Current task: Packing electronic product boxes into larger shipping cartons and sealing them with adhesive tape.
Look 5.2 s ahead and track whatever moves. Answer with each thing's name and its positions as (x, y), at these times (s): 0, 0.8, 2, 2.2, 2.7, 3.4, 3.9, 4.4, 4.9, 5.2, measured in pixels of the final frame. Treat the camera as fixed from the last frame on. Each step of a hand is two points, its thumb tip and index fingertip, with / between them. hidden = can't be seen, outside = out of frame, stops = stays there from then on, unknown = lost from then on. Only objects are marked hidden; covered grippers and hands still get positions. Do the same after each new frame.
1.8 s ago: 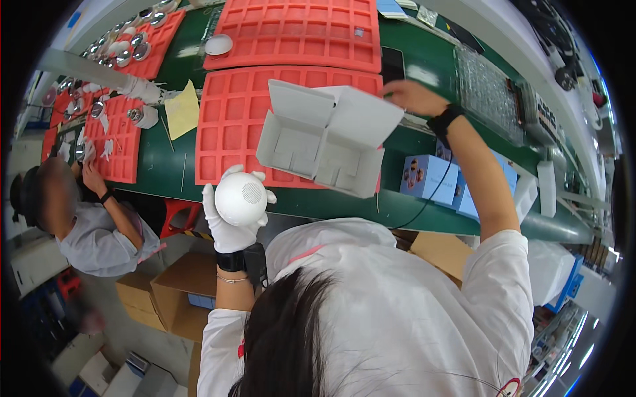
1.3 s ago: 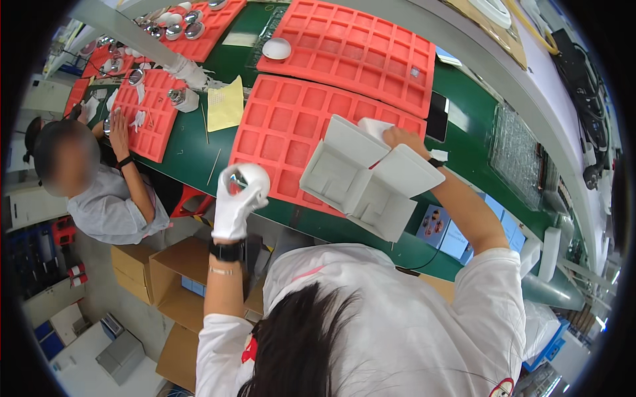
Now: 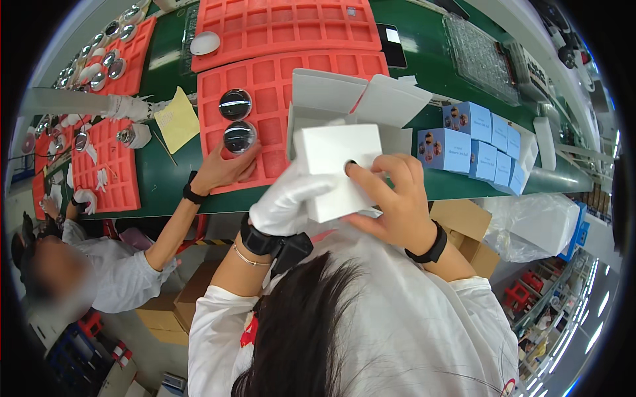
blue product box: (388, 137) (386, 138) (383, 144) (382, 144) (385, 142) (386, 143) (380, 141) (395, 151) stops
flat white box with hole: (341, 171) (400, 139) (389, 146) (383, 143) (371, 133) (373, 136) hidden hidden hidden hidden
left hand: (326, 167)/(344, 133) (359, 145)/(340, 150) (358, 144)/(336, 157) (364, 144)/(341, 155) (366, 143)/(345, 151) (367, 143)/(350, 153) (361, 138)/(345, 144) (354, 143)/(351, 125) (352, 156)/(336, 144) (350, 153)/(337, 133)
right hand: (356, 208)/(361, 179) (371, 160)/(389, 146) (372, 170)/(388, 153) (365, 165)/(380, 149) (353, 151)/(364, 142) (361, 158)/(368, 153) (361, 159)/(367, 158) (470, 259)/(465, 258) (411, 266)/(407, 263) (391, 262)/(397, 258)

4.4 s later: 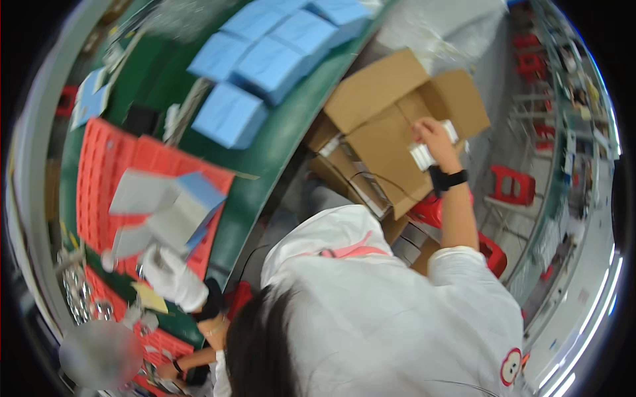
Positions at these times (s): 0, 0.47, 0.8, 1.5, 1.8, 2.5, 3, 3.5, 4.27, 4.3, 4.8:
blue product box: (157, 240) (157, 240) (157, 240) (157, 240) (157, 240) (157, 240) (157, 240) (171, 244) (168, 247) (167, 246) (166, 253)
flat white box with hole: hidden hidden (376, 186) (373, 177) (378, 150) (243, 221) (167, 253) (178, 234) (192, 208) (194, 205) (185, 228)
left hand: (166, 247)/(154, 243) (201, 222)/(186, 231) (198, 222)/(178, 226) (207, 260)/(176, 254) (210, 254)/(181, 251) (215, 244)/(230, 192) (166, 284)/(151, 276) (179, 268)/(159, 250) (183, 266)/(155, 253) stops
right hand: (415, 124)/(411, 128) (397, 174)/(394, 173) (376, 193)/(379, 181) (379, 191)/(369, 174) (379, 174)/(384, 144) (290, 292)/(255, 295) (193, 273)/(177, 263) (196, 251)/(189, 241) (208, 232)/(212, 224) (210, 229)/(214, 222) (204, 251)/(208, 241)

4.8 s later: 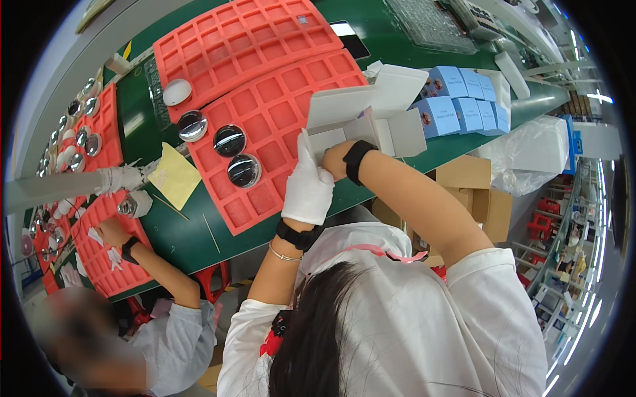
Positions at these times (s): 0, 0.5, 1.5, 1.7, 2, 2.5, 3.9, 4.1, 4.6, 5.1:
white foam insert: hidden (523, 112) (518, 126) (543, 157) (559, 174) (477, 251) (446, 123) (430, 123) (401, 129) (386, 122)
white foam insert: hidden (522, 100) (516, 114) (525, 129) (524, 174) (418, 271) (286, 271) (275, 270) (288, 246) (300, 245)
white foam insert: hidden (522, 89) (523, 104) (522, 96) (508, 161) (379, 308) (298, 326) (294, 323) (293, 301) (298, 302)
left hand: (321, 170)/(297, 132) (297, 161)/(287, 138) (473, 165)/(480, 158) (497, 154)/(503, 136) (500, 185)/(516, 151) (402, 265)/(387, 259) (269, 275)/(274, 266) (264, 281)/(262, 269) (273, 270)/(262, 260) (283, 273)/(273, 257)
right hand: (329, 177)/(332, 173) (467, 186)/(463, 176) (510, 133)/(513, 130) (534, 166)/(533, 157) (535, 190)/(523, 179) (481, 246)/(453, 229) (442, 169)/(458, 143) (426, 162)/(427, 151) (399, 158)/(391, 148) (378, 147)/(370, 142)

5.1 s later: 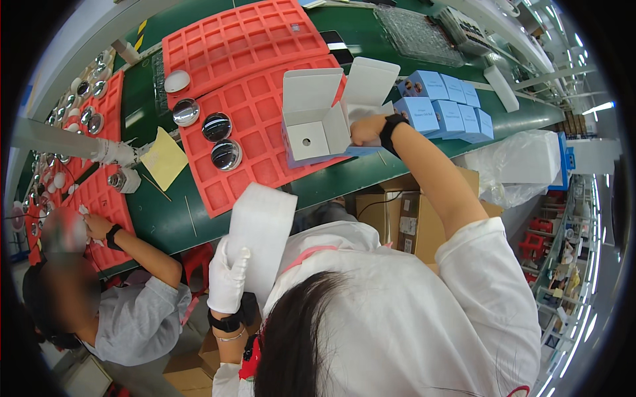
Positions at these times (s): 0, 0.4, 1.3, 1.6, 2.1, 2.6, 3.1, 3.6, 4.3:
white and chrome orb: (227, 155) (227, 155) (227, 155) (227, 155) (227, 155) (227, 155) (218, 163) (264, 156) (307, 135)
white foam insert: (263, 213) (287, 228) (331, 109) (315, 128) (314, 131) (306, 137) (306, 137) (306, 137) hidden
white foam insert: (253, 268) (269, 275) (255, 256) (252, 260) (212, 201) (300, 72) stops
left hand: (248, 249)/(242, 235) (272, 265)/(258, 238) (245, 257)/(243, 248) (243, 261)/(240, 252) (215, 220)/(212, 203) (242, 103)/(231, 91) (234, 164)/(205, 150) (224, 156)/(255, 135) (320, 149)/(298, 127)
right hand: (357, 144)/(351, 141) (355, 141)/(358, 134) (334, 144)/(320, 127) (326, 149)/(313, 146) (318, 160)/(309, 156) (330, 189)/(323, 178) (331, 193)/(323, 188) (356, 142)/(352, 139) (331, 134)/(339, 138)

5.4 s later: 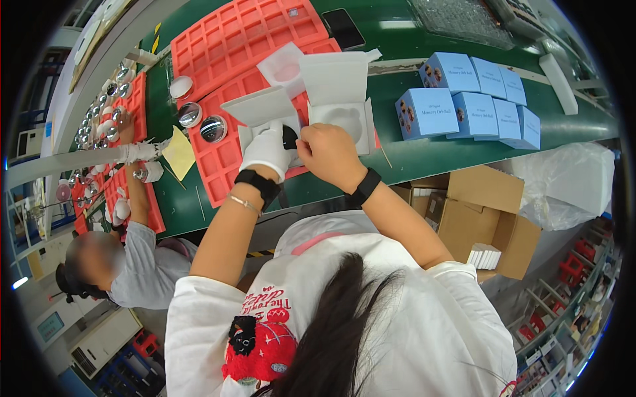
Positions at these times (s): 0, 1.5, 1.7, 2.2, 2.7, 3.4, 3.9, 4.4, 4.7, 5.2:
blue product box: (341, 125) (341, 125) (341, 125) (341, 125) (341, 125) (341, 125) (349, 139) (340, 137) (348, 134) (344, 132)
white and chrome orb: (214, 129) (214, 129) (214, 129) (214, 129) (214, 129) (222, 122) (237, 149) (343, 138) (356, 136) (344, 127)
left hand: (292, 150)/(273, 130) (245, 148)/(257, 130) (280, 162)/(267, 129) (283, 167)/(270, 123) (286, 166)/(272, 128) (237, 127)/(214, 108) (225, 149)/(232, 121) (358, 150)/(343, 125) (365, 147)/(355, 123) (359, 146)/(347, 126)
right hand: (301, 145)/(308, 145) (314, 156)/(276, 129) (324, 156)/(277, 128) (302, 157)/(280, 136) (303, 173)/(281, 149) (359, 178)/(352, 155) (376, 140)/(380, 129) (370, 151)/(369, 131) (379, 145)/(377, 124) (375, 144)/(369, 122)

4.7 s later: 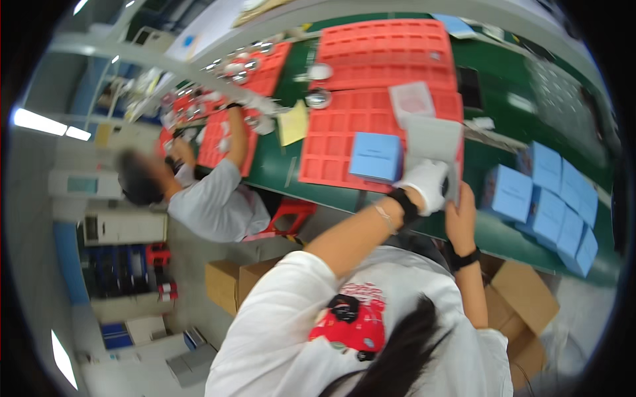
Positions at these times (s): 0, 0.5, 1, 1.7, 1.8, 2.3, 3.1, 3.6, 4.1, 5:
blue product box: (432, 179) (428, 178) (426, 183) (425, 178) (425, 176) (416, 176) (427, 175) (426, 183) (427, 179) (420, 152)
white and chrome orb: (437, 184) (431, 172) (427, 179) (426, 182) (426, 182) hidden hidden hidden hidden hidden
left hand: (441, 196)/(441, 172) (436, 193)/(434, 173) (436, 185)/(432, 180) (404, 177)/(405, 163) (412, 176)/(413, 159) (420, 203)/(419, 172) (407, 201)/(423, 176) (408, 219)/(425, 184) (420, 211)/(408, 175) (370, 184)/(387, 134)
right hand: (453, 201)/(459, 182) (450, 198)/(453, 178) (446, 203)/(449, 180) (446, 175)/(444, 155) (445, 175)/(443, 156) (437, 212)/(435, 177) (436, 204)/(427, 187) (433, 215)/(425, 199) (427, 194)/(447, 171) (431, 178)/(430, 127)

